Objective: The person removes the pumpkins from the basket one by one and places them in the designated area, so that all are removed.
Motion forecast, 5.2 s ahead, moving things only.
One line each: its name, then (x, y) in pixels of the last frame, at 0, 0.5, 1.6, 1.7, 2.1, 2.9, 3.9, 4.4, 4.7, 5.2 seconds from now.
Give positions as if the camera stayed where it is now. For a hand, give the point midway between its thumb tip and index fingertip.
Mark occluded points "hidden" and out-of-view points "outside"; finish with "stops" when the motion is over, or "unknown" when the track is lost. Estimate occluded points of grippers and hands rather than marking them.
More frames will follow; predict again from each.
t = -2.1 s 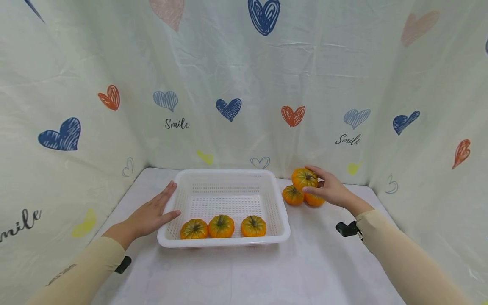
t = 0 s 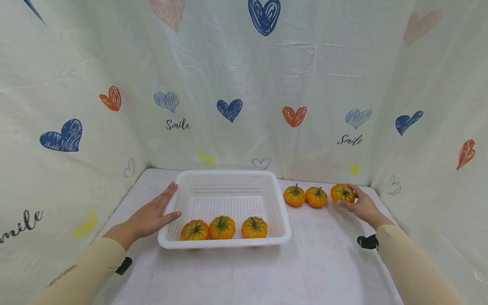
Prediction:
right hand: (343, 194) (345, 197) (340, 200) (339, 200) (340, 199) (341, 200) (356, 199) (345, 170) (306, 159) (243, 168)

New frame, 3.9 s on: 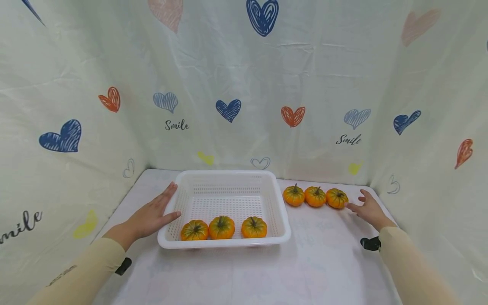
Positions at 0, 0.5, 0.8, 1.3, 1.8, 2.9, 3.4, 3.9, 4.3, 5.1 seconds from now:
small orange pumpkin: (221, 228) (221, 228) (221, 228) (221, 228) (221, 228) (220, 226) (218, 222) (218, 222) (218, 223) (221, 214)
right hand: (355, 199) (343, 170) (305, 159) (243, 168) (220, 193) (219, 217) (217, 217) (216, 221) (215, 223) (217, 214)

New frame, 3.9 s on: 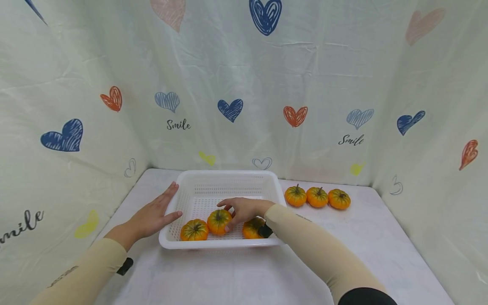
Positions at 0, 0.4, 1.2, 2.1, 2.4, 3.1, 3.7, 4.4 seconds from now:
small orange pumpkin: (220, 223) (220, 223) (222, 214) (244, 184) (262, 177) (292, 182) (302, 200) (301, 215)
right hand: (217, 221) (217, 223) (219, 215) (243, 183) (260, 176) (291, 182) (303, 200) (302, 215)

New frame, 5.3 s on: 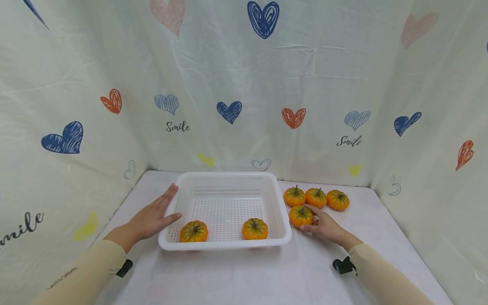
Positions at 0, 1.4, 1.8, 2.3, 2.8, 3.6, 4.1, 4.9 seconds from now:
right hand: (301, 218) (301, 218) (301, 218) (305, 219) (317, 205) (261, 166) (218, 179) (201, 207)

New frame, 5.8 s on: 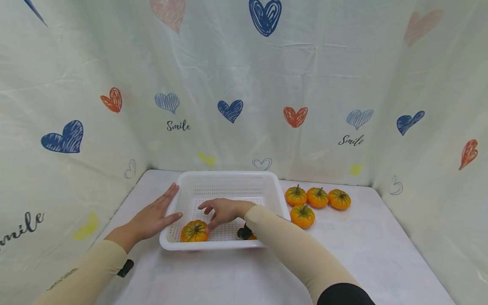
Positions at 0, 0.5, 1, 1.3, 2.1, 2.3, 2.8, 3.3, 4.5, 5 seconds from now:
small orange pumpkin: (195, 232) (196, 230) (196, 229) (196, 228) (195, 228) (196, 228) (197, 225) (201, 213) (233, 193) (258, 188)
right hand: (198, 223) (197, 221) (199, 225) (197, 225) (193, 229) (194, 228) (194, 225) (199, 215) (231, 193) (257, 187)

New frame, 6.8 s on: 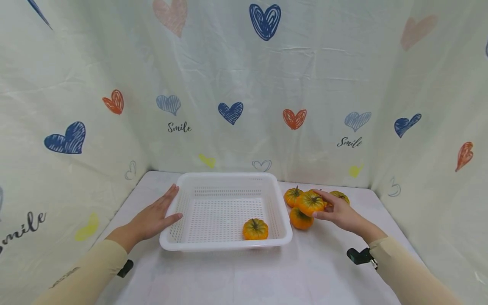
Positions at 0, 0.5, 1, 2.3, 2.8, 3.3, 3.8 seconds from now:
small orange pumpkin: (311, 204) (322, 208) (326, 216) stops
right hand: (312, 203) (325, 208) (328, 215) (327, 220) (327, 220) (339, 217) (332, 188)

